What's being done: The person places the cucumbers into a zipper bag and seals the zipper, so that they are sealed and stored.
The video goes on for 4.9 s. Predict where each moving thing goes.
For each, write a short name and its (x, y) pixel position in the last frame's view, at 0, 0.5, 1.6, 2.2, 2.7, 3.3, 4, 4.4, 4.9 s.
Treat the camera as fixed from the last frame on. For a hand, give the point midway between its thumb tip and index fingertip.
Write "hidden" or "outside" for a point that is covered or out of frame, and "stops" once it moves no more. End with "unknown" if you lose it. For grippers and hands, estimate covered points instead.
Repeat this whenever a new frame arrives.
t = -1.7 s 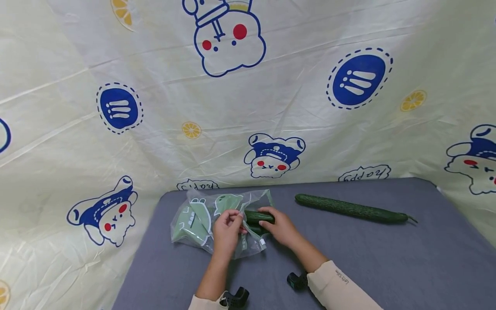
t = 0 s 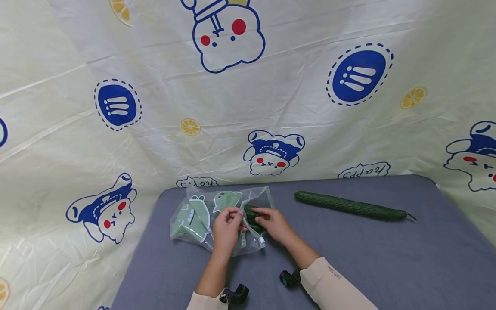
right hand: (262, 212) (270, 211) (304, 199) (325, 197) (342, 195) (365, 198) (379, 205) stops

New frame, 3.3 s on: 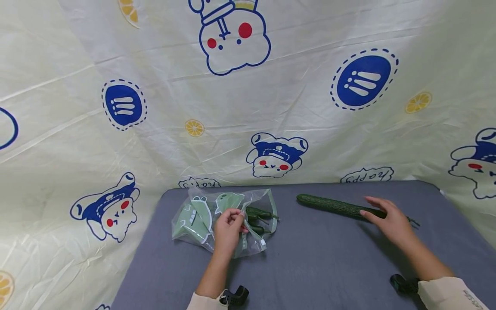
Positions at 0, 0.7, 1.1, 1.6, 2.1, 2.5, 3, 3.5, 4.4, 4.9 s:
green cucumber: (353, 210) (353, 210) (352, 210) (352, 210) (352, 209) (347, 215) (336, 216) (319, 219) (287, 220) (267, 220)
right hand: (368, 203) (382, 210) (380, 212) (380, 212) (380, 212) (376, 217) (365, 218) (351, 220) (322, 219) (302, 220)

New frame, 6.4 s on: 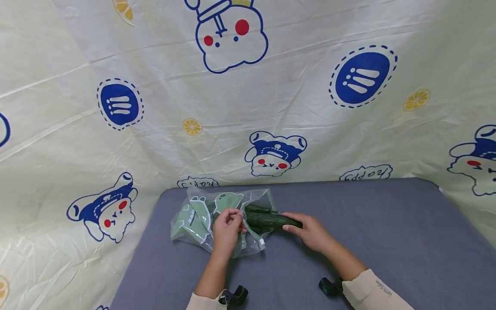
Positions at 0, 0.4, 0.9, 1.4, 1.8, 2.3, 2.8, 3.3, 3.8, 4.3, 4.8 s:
clear zipper bag with green print: (220, 221) (219, 222) (220, 222) (219, 222) (220, 222) (219, 222) (219, 222) (218, 221) (218, 220) (217, 213) (224, 207)
left hand: (252, 212) (251, 212) (251, 212) (251, 211) (252, 212) (252, 212) (252, 212) (253, 212) (254, 209) (252, 196) (245, 175)
right hand: (290, 218) (277, 216) (281, 219) (287, 221) (278, 217) (267, 213) (263, 214) (263, 217) (279, 214) (291, 205) (284, 199)

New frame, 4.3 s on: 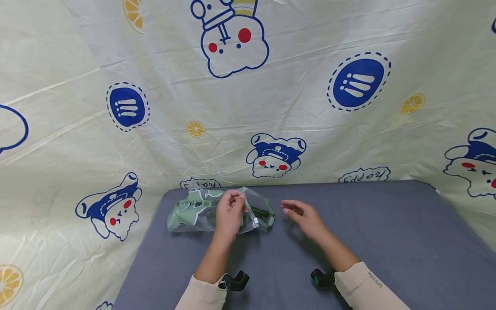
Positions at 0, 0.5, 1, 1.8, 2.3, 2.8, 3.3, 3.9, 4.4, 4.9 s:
clear zipper bag with green print: (219, 212) (226, 206) (241, 194) (277, 191) (279, 195) (284, 192) (283, 187) (273, 191) (277, 191) (282, 192)
left hand: (253, 195) (246, 175) (241, 156) (255, 152) (265, 170) (244, 187) (239, 168) (234, 149) (250, 145) (255, 145)
right hand: (291, 205) (284, 199) (284, 181) (311, 138) (320, 133) (328, 132) (336, 132) (328, 140) (300, 136) (266, 144)

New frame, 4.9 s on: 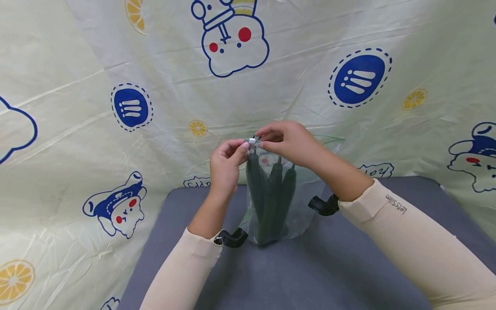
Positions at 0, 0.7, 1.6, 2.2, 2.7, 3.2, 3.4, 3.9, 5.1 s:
left hand: (256, 143) (254, 145) (250, 148) (252, 149) (247, 151) stops
right hand: (267, 141) (256, 146) (256, 146) (255, 149) stops

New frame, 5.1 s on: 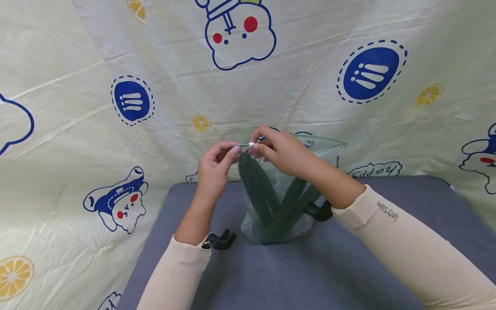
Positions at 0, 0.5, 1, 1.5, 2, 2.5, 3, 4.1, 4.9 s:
clear zipper bag with green print: (281, 189) (281, 191) (279, 191) (277, 191) (276, 192) (275, 191) (275, 192) (277, 182) (288, 179)
left hand: (248, 148) (245, 149) (241, 149) (237, 149) (234, 150) (232, 150) (230, 151) (231, 144) (246, 173)
right hand: (261, 148) (269, 148) (277, 147) (284, 146) (298, 145) (303, 144) (315, 144) (335, 131) (349, 171)

